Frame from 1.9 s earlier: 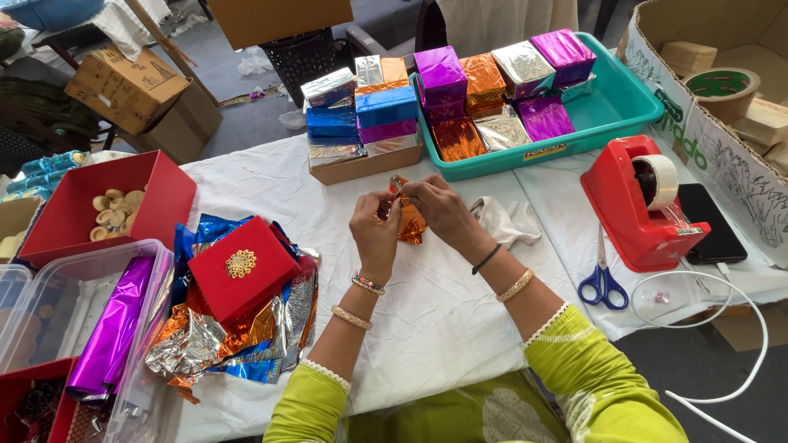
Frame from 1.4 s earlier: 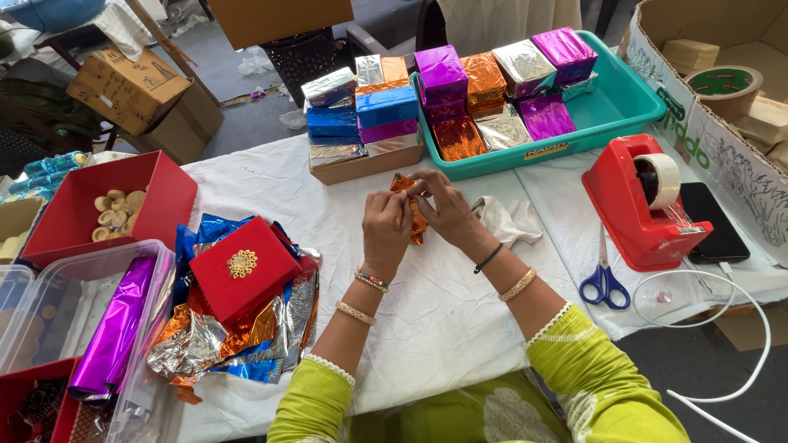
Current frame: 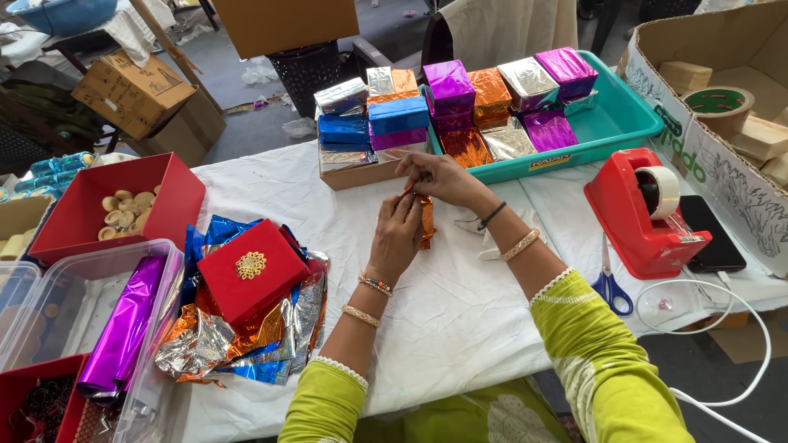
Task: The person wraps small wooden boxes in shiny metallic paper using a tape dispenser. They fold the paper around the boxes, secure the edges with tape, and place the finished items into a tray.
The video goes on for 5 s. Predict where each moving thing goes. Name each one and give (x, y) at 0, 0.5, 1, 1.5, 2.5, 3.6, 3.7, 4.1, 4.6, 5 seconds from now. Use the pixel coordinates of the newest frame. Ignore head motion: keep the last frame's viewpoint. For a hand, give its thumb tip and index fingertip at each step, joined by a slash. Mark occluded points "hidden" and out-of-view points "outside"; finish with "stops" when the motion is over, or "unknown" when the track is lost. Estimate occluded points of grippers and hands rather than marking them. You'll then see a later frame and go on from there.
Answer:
strip of clear tape: hidden hidden hidden hidden hidden (683, 219) (683, 221) (683, 228) (688, 237) (690, 241)
left hand: (418, 222)/(418, 200) (415, 220)/(416, 197) (417, 212)/(402, 187) (413, 210)/(414, 192) (412, 211)/(415, 199) stops
right hand: (413, 187)/(401, 174) (419, 196)/(409, 174) (423, 210)/(410, 183) (419, 209)/(413, 195) (687, 216)/(695, 219) (699, 221)/(702, 226) (699, 224)/(706, 228) (701, 234)/(712, 235) (697, 244)/(701, 247) (696, 246)/(700, 248)

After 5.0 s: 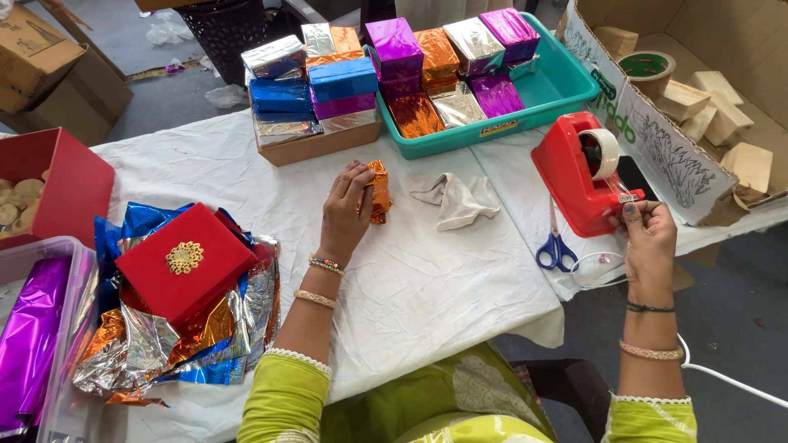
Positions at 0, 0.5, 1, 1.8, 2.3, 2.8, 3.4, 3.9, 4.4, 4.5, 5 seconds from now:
small box wrapped in orange foil: (377, 192) (375, 194) (375, 194) (376, 198) (375, 194) (372, 192) (339, 161) (361, 180) (363, 192) (364, 192) (367, 199)
strip of clear tape: (625, 198) (620, 213) (526, 197) (368, 169) hidden hidden hidden hidden hidden hidden hidden
left hand: (369, 188)/(371, 173) (369, 183)/(369, 171) (369, 185)/(365, 180) (370, 184)/(365, 179) (368, 184)/(360, 168) (371, 187)/(360, 175) (312, 175)/(297, 162) (361, 204)/(349, 189) (363, 194)/(355, 174) (365, 195)/(356, 175) (371, 195)/(359, 172)
right hand: (630, 203)/(633, 204) (619, 212)/(626, 216) (466, 169)/(474, 166) (365, 169)/(377, 164) (366, 170)/(373, 150) (382, 162)/(379, 157) (376, 179)/(372, 143) (375, 184)/(372, 141) (371, 183)/(366, 172) (371, 180)/(369, 171) (359, 189)/(369, 183)

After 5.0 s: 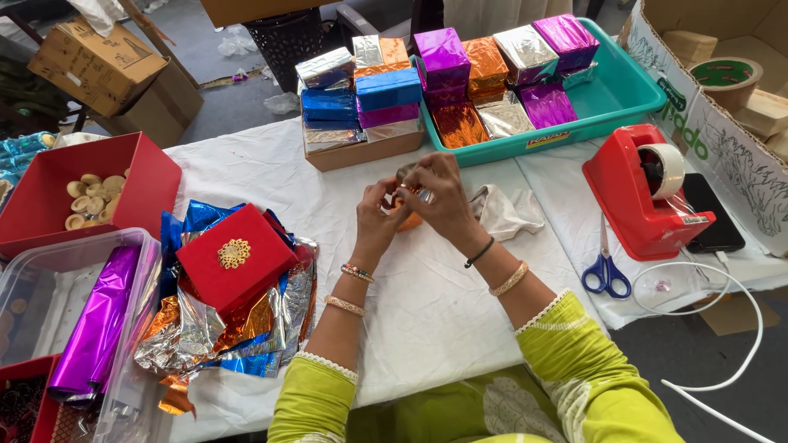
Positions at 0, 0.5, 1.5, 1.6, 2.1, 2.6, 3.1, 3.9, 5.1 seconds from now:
left hand: (412, 201)/(401, 178) (402, 192)/(395, 181) (401, 185)/(399, 178) (398, 183)/(397, 177) (395, 178)/(395, 177) (381, 193)/(368, 193) (391, 194)/(388, 190) (391, 205)/(395, 192) (387, 205)/(393, 188)
right hand: (400, 195)/(410, 189) (414, 201)/(412, 152) (408, 182)/(419, 162) (409, 182)/(420, 160) (405, 191)/(402, 171) (402, 192)/(395, 179) (401, 192)/(394, 172) (408, 186)/(406, 160) (400, 192)/(393, 184)

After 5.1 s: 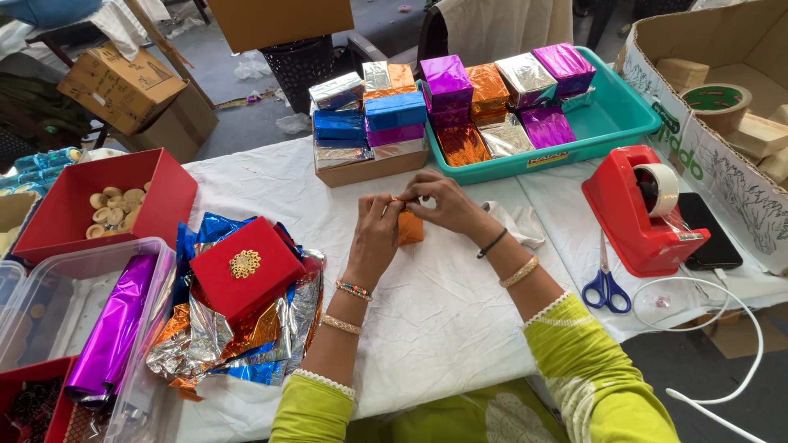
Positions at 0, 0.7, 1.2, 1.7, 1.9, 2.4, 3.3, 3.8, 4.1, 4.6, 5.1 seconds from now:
strip of clear tape: hidden hidden hidden hidden hidden hidden (685, 203) (690, 223) (686, 230) stops
right hand: (408, 204)/(401, 196) (410, 213)/(405, 203) (410, 209)/(406, 194) (409, 213)/(409, 202) (408, 213)/(407, 202) (561, 198)/(568, 192) (696, 201)/(706, 208) (702, 224)/(721, 218) (696, 234)/(710, 232) (697, 240)/(698, 243) (685, 239)/(691, 241)

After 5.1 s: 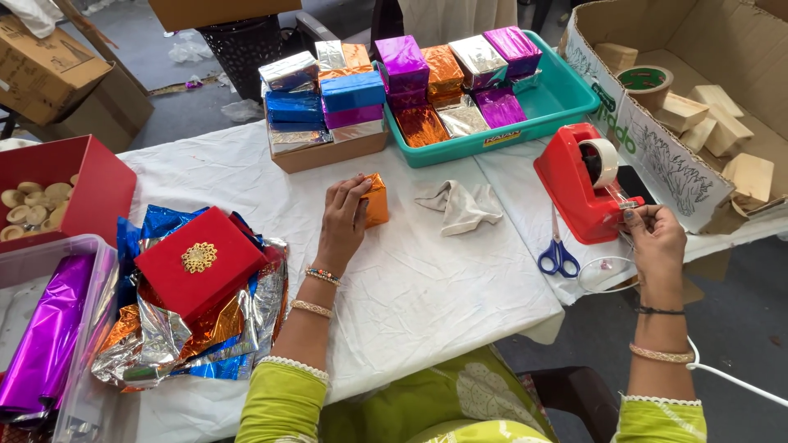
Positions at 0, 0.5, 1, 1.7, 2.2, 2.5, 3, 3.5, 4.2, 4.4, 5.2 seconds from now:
small box wrapped in orange foil: (374, 199) (373, 201) (375, 201) (376, 201) (375, 203) (376, 202) (378, 198) (377, 201) (387, 192) (383, 192) (308, 126)
strip of clear tape: (624, 203) (622, 203) (617, 213) (374, 179) (370, 183) hidden hidden hidden hidden hidden hidden
left hand: (365, 201)/(369, 182) (365, 201)/(368, 183) (365, 200)/(367, 181) (367, 200)/(367, 186) (364, 202)/(366, 185) (368, 198)/(357, 188) (370, 198)/(367, 186) (375, 195)/(363, 177) (394, 217)/(375, 159) (374, 208)/(364, 168) (303, 140)/(285, 111)
right hand: (626, 209)/(630, 211) (621, 212)/(629, 215) (611, 217)/(625, 222) (373, 178)/(381, 172) (367, 181)/(376, 174) (368, 182)/(377, 174) (378, 175)/(383, 166) (375, 191)/(373, 172) (399, 169)/(387, 168) (401, 169)/(386, 167) (403, 167)/(391, 190)

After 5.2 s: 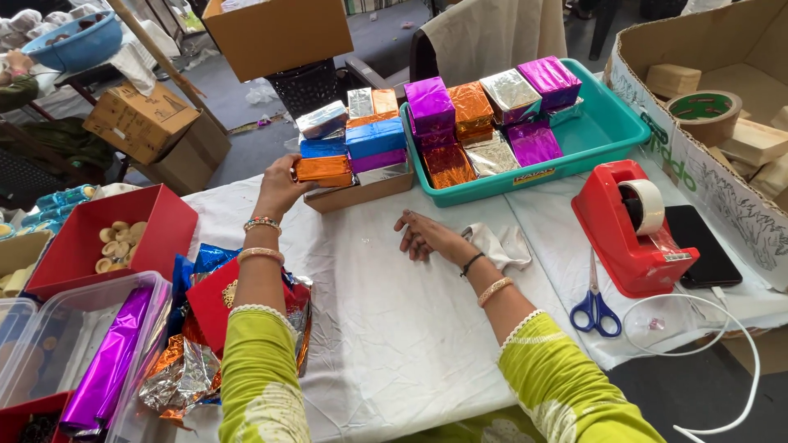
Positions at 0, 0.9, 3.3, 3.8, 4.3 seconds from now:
unwrapped wooden box: hidden hidden hidden (721, 22) (421, 200)
left hand: (319, 185)/(303, 158) (346, 210)/(345, 199) (390, 257)/(387, 245) (391, 253)/(389, 242) (395, 240)/(369, 203)

